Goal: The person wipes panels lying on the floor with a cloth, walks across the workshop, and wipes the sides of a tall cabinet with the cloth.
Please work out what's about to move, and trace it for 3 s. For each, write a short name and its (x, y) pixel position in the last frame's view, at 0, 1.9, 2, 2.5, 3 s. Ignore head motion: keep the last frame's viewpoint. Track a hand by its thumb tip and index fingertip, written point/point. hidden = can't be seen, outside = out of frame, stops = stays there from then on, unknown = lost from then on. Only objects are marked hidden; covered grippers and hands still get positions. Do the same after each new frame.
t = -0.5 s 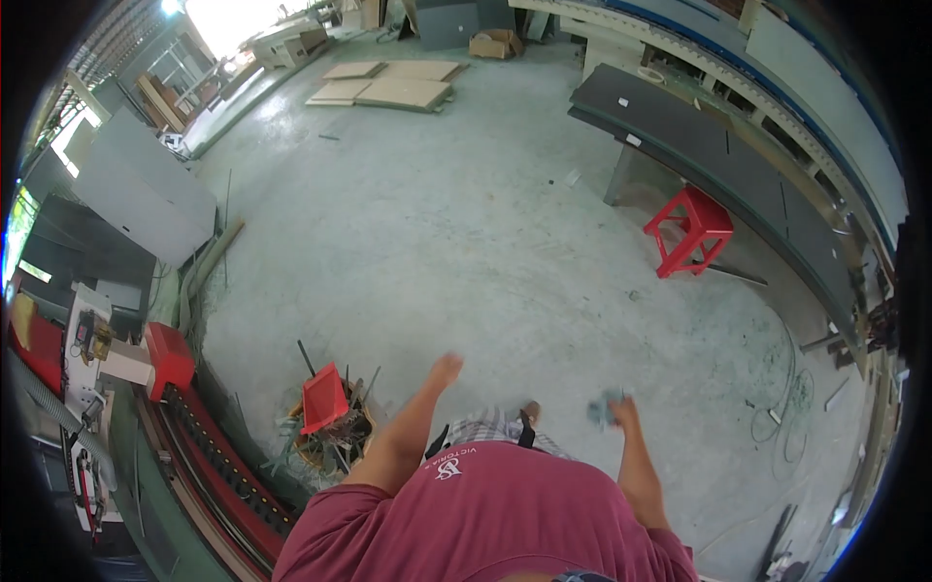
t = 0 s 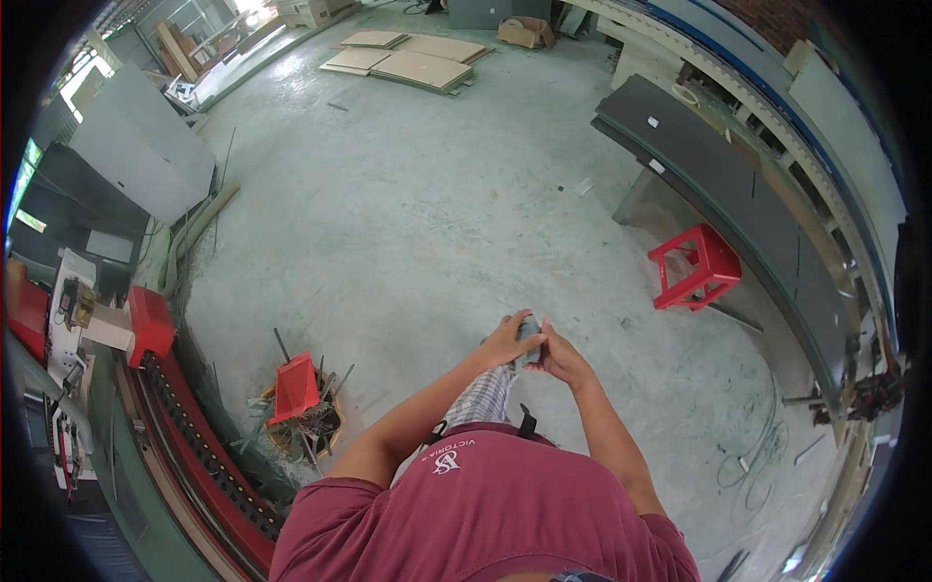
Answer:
light blue-grey cloth: (529, 340) (539, 67) (564, 62) (664, 38) (660, 41)
left hand: (540, 337)/(528, 311) (451, 114)/(450, 114) (445, 112)/(443, 114) (494, 71)/(491, 77) (489, 87)/(488, 89)
right hand: (546, 319)/(524, 329) (544, 71)/(540, 70) (568, 64)/(564, 64) (649, 40)/(647, 46) (584, 67)/(580, 71)

